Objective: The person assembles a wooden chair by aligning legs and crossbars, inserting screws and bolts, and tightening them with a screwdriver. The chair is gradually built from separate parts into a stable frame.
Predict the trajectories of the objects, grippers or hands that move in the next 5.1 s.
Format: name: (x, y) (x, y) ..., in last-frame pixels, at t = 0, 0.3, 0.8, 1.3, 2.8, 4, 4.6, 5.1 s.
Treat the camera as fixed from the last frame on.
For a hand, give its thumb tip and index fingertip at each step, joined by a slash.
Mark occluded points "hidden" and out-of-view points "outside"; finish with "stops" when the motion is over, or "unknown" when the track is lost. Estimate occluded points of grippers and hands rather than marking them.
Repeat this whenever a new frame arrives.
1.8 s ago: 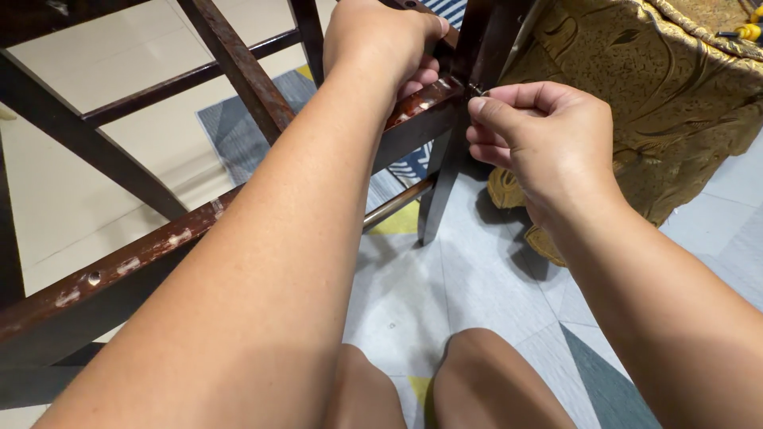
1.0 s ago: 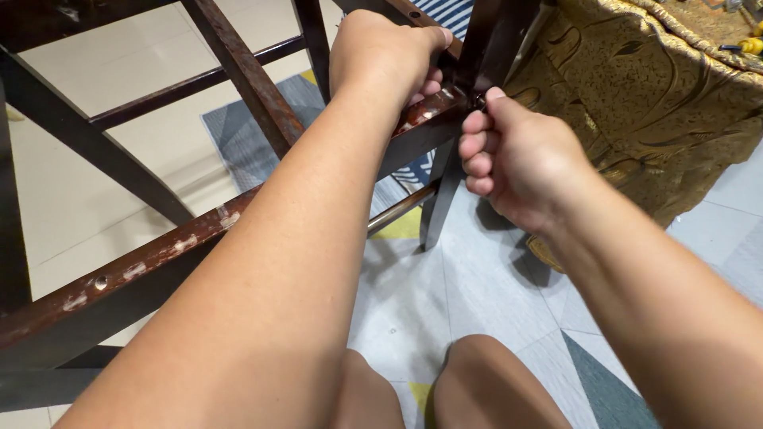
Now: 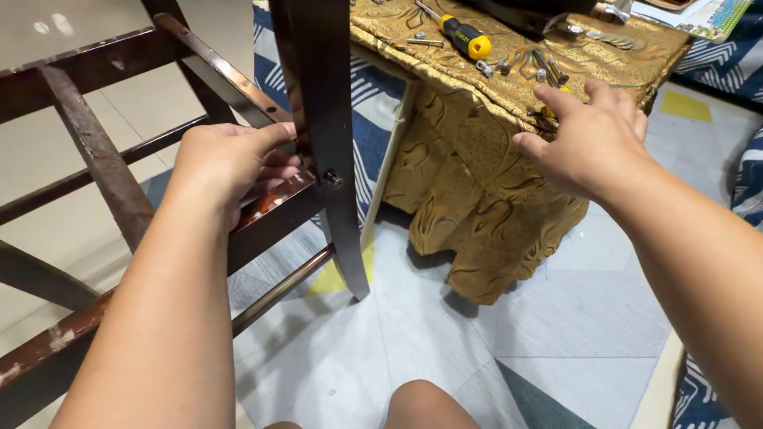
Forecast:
yellow and black T-handle hex key: (550, 111) (550, 116) (639, 70) (458, 256) (430, 259) (434, 262) (442, 256) (442, 249)
right hand: (516, 141)/(542, 87) (529, 144)/(543, 111) (617, 77)/(646, 70) (464, 264)/(451, 237) (436, 259)/(429, 243) (454, 262)/(447, 255) (461, 259)/(459, 242) (451, 257)/(450, 248)

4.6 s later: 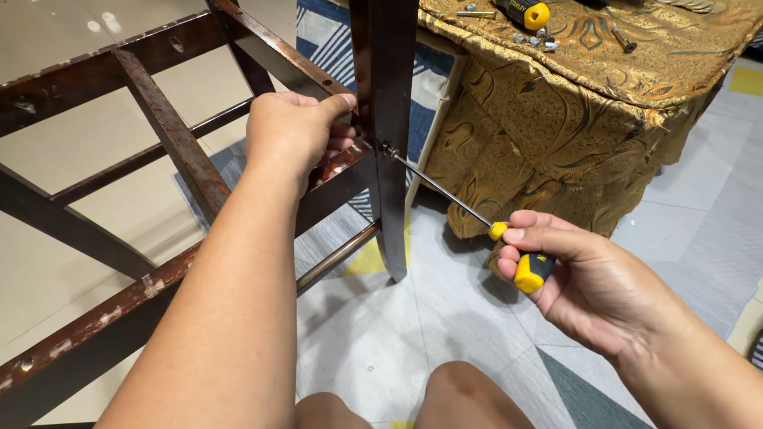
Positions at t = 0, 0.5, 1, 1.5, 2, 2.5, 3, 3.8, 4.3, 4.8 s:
yellow and black T-handle hex key: (500, 231) (504, 222) (485, 243) (499, 228) (505, 217) (499, 222) (501, 226) (511, 214) (500, 221) (506, 207)
right hand: (518, 235)/(514, 218) (510, 232)/(509, 222) (494, 248)/(487, 224) (555, 289)/(528, 199) (539, 262)/(528, 227) (554, 282)/(531, 240) (558, 239)/(564, 204) (575, 217)/(534, 200) (558, 241)/(519, 253) (554, 249)/(538, 252)

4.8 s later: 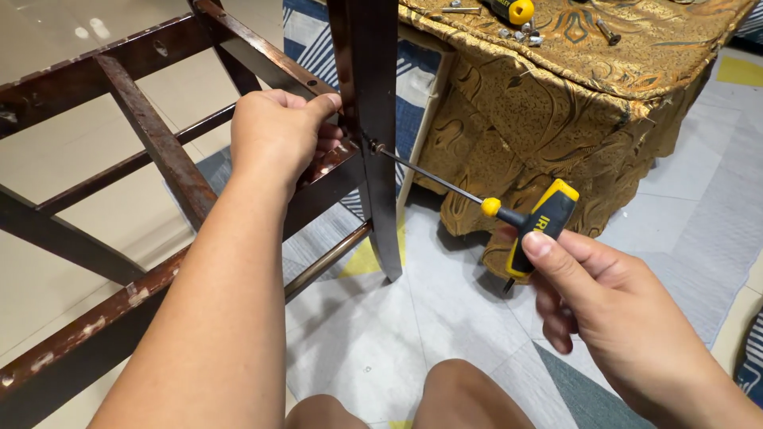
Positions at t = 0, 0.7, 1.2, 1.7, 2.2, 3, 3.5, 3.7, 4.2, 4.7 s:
yellow and black T-handle hex key: (494, 209) (488, 228) (483, 233) (492, 225) (494, 217) (497, 221) (493, 213) stops
left hand: (335, 99)/(321, 120) (339, 105)/(329, 129) (337, 103)/(331, 121) (335, 104)/(337, 115) stops
right hand: (540, 250)/(526, 253) (534, 264)/(516, 239) (536, 260)/(512, 227) (533, 263)/(520, 275) (538, 258)/(518, 227) (533, 263)/(522, 256) (559, 233)/(536, 195) (539, 257)/(522, 219) (560, 236)/(546, 192) (555, 233)/(539, 222)

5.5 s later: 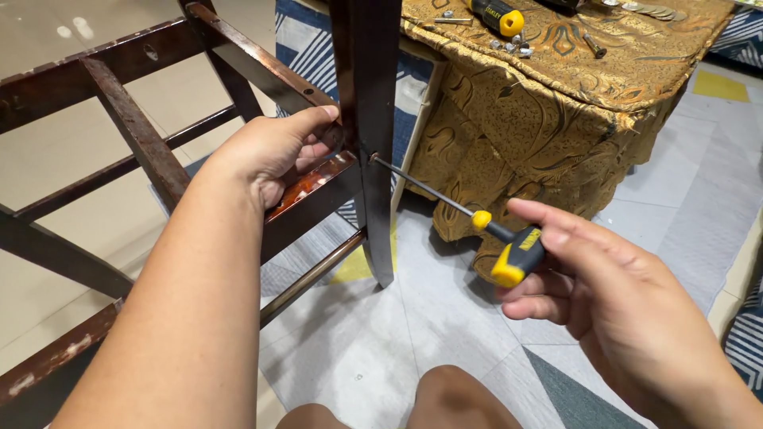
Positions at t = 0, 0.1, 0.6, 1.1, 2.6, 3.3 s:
yellow and black T-handle hex key: (483, 222) (480, 221) (486, 223) (487, 219) (480, 227) (473, 237)
right hand: (554, 244)/(528, 200) (545, 279)/(519, 214) (546, 228)/(543, 203) (540, 251)/(522, 269) (544, 254)/(523, 266) (529, 262)/(500, 274)

